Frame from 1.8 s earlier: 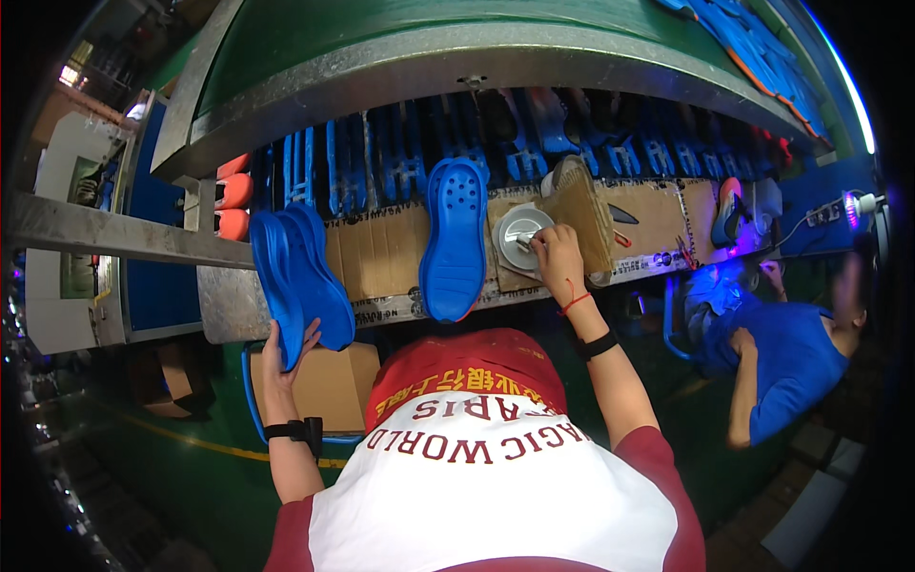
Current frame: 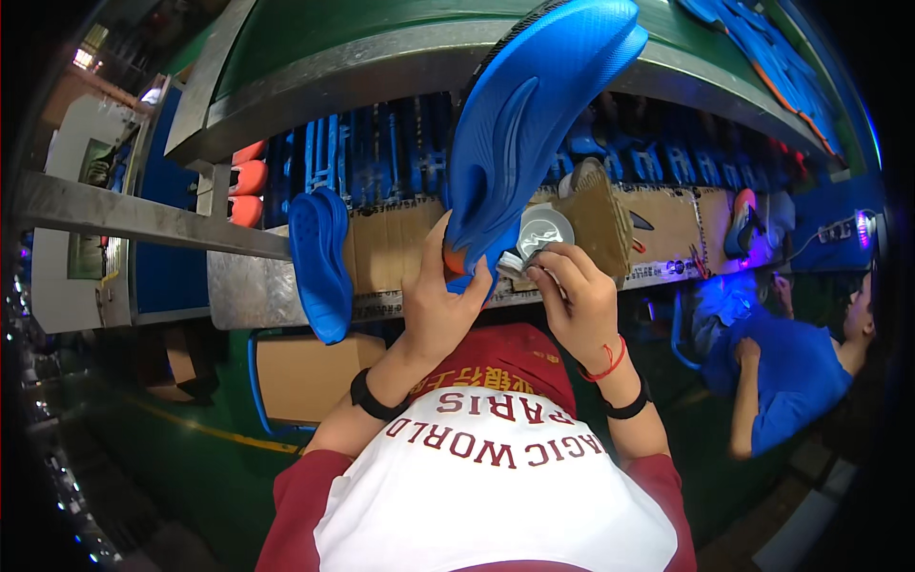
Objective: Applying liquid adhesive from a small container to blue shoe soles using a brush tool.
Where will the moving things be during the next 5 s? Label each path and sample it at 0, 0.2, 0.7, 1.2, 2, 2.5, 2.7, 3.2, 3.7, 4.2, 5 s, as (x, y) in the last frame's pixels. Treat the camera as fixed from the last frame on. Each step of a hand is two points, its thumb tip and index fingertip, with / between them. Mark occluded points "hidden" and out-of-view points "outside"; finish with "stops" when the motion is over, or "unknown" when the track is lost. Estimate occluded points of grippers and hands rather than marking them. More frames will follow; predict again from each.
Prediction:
small adhesive brush: (515, 265) (518, 264) (568, 249) (667, 248) (535, 242) (546, 245) (555, 250) (516, 265) (521, 262) (658, 248) (544, 244)
blue shoe sole: (522, 129) (523, 131) (543, 119) (729, 32) stops
blue shoe sole: (471, 235) (471, 235) (471, 235) (471, 235) (475, 234) (408, 196) (430, 149) (503, 124) (515, 131) (632, 90) (691, 1)
left hand: (482, 257)/(451, 211) (482, 259)/(452, 212) (506, 252)/(475, 204) (704, 55)/(669, 24) (439, 272)/(431, 260) (461, 286)/(439, 242) (465, 256)/(442, 218) (482, 256)/(460, 201) (483, 260)/(465, 204) (606, 200)/(577, 146) (351, 302)/(284, 294)
right hand: (538, 272)/(542, 261) (540, 269)/(544, 260) (595, 254)/(597, 248) (681, 265)/(686, 260) (536, 247)/(539, 245) (556, 247)/(558, 245) (568, 260)/(571, 253) (539, 275)/(541, 266) (542, 271)/(545, 261) (673, 265)/(676, 260) (553, 247)/(556, 246)

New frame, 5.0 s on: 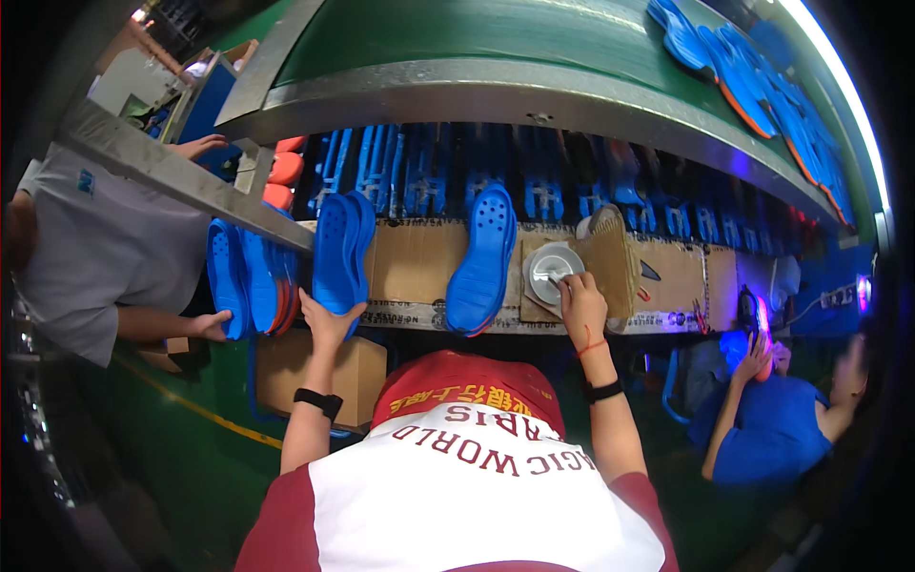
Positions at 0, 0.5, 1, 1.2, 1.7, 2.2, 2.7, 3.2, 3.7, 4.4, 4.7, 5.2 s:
small adhesive brush: (556, 280) (550, 277) (560, 275) (565, 292) (543, 295) (549, 295) (618, 285) (588, 282) (548, 275) (544, 294) (531, 295) (525, 302)
blue shoe sole: (337, 255) (343, 253) (494, 174) (530, 170) (583, 196) (581, 197) (622, 174) (703, 80) stops
blue shoe sole: (482, 260) (482, 260) (482, 260) (482, 260) (482, 260) (482, 260) (482, 260) (482, 260) (481, 259) (493, 171) (517, 166) (537, 176)
left hand: (363, 305)/(299, 284) (346, 316)/(340, 287) (489, 281)/(473, 245) (504, 280)/(488, 244) (513, 291)/(502, 240) (513, 293)/(504, 242) (563, 272)/(546, 218) (627, 180)/(609, 124) (440, 302)/(441, 285) (495, 274)/(485, 250) (502, 276)/(491, 250) (507, 282)/(494, 249)
right hand: (564, 284)/(567, 283) (551, 280)/(553, 280) (577, 285)/(579, 282) (580, 300)/(583, 293) (561, 306)/(564, 297) (569, 301)/(572, 294) (639, 300)/(644, 294) (607, 293)/(610, 290) (549, 281)/(553, 279) (566, 305)/(569, 299) (549, 307)/(553, 299) (543, 310)/(547, 301)

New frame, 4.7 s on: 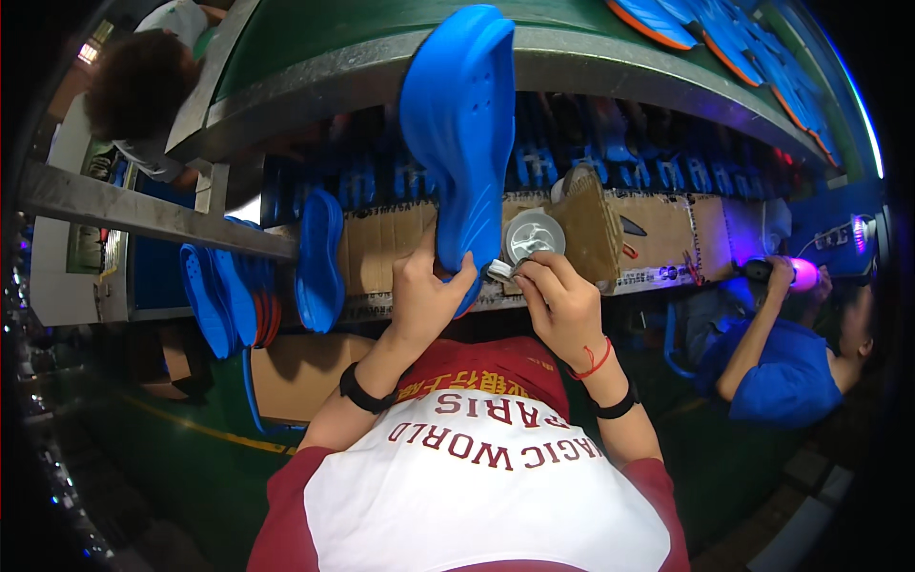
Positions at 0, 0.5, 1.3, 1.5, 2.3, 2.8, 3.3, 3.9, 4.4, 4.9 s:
small adhesive brush: (502, 270) (496, 278) (632, 244) (628, 247) (527, 247) (530, 248) (518, 266) (502, 269) (526, 256) (596, 241)
blue shoe sole: (462, 136) (486, 143) (565, 53) outside hidden hidden hidden hidden hidden outside
blue shoe sole: (319, 262) (319, 262) (319, 262) (318, 256) (318, 249) (320, 248) (452, 141) (495, 138) (509, 138) outside
left hand: (469, 254)/(453, 229) (474, 260)/(456, 228) (567, 133)/(540, 94) outside/(567, 4) (345, 309)/(287, 287) (349, 301)/(341, 278) (458, 264)/(438, 234) (466, 267)/(443, 219) (475, 263)/(451, 213) outside/(552, 14)
right hand: (524, 279)/(526, 271) (518, 284)/(520, 274) (652, 261)/(657, 255) (648, 261)/(654, 257) (530, 250)/(534, 250) (534, 251)/(537, 251) (543, 274)/(545, 267) (522, 281)/(526, 271) (547, 269)/(549, 261) (619, 254)/(622, 249)

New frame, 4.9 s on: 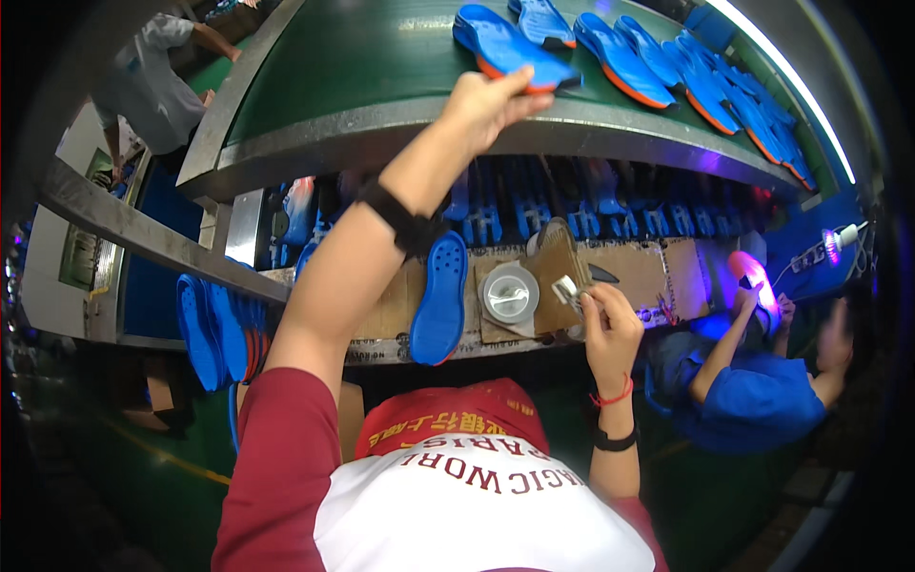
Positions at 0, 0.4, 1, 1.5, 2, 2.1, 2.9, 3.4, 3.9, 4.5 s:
small adhesive brush: (568, 289) (507, 298) (506, 296) (492, 312) (479, 313) (478, 314) (561, 294) (513, 307) (496, 317) (502, 309)
blue shoe sole: (515, 51) (552, 65) stops
blue shoe sole: (439, 299) (443, 298) (408, 258) (462, 202) (489, 202) (485, 203) (479, 105) (478, 23) stops
stack of blue shoe soles: (239, 329) (239, 329) (239, 329) (239, 329) (239, 329) (239, 329) (239, 329) (239, 329) (245, 320) (292, 361)
left hand: (532, 72)/(534, 84) (420, 331)/(406, 307) (418, 333)/(406, 296) (447, 302)/(428, 260) (452, 305)/(434, 258) (454, 306)/(434, 261) (464, 154)/(456, 144) (323, 265)/(294, 263) (237, 354)/(250, 356) (314, 426)/(314, 407)
right hand: (588, 299)/(592, 295) (513, 298)/(516, 297) (512, 300)/(515, 300) (514, 319)/(516, 312) (499, 323)/(502, 313) (499, 321)/(502, 312) (576, 301)/(581, 296) (534, 309)/(536, 305) (508, 316)/(510, 311) (516, 315)/(518, 312)

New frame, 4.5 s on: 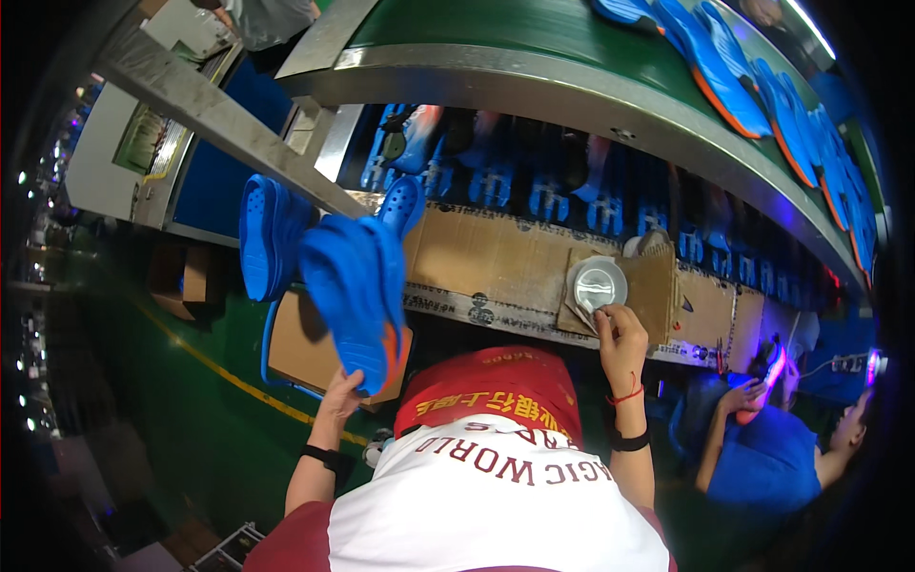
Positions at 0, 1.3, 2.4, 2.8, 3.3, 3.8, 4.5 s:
small adhesive brush: (590, 305) (589, 294) (569, 320) (570, 317) (638, 303) (624, 299) (585, 290)
blue shoe sole: (399, 212) (387, 235) (596, 206) (601, 206) (612, 161) (649, 50) (649, 50)
stack of blue shoe soles: (355, 297) (537, 254) stops
left hand: (358, 368)/(361, 347) (359, 274)/(358, 273) (538, 308)/(533, 259) (541, 307)/(538, 256) (576, 266)/(564, 204) (647, 89)/(613, 57) (502, 280)/(492, 264)
right hand: (602, 316)/(605, 313) (591, 299)/(593, 298) (585, 332)/(589, 323) (589, 327)/(593, 319) (651, 320)/(657, 314) (638, 308)/(641, 304) (588, 293)/(591, 293)

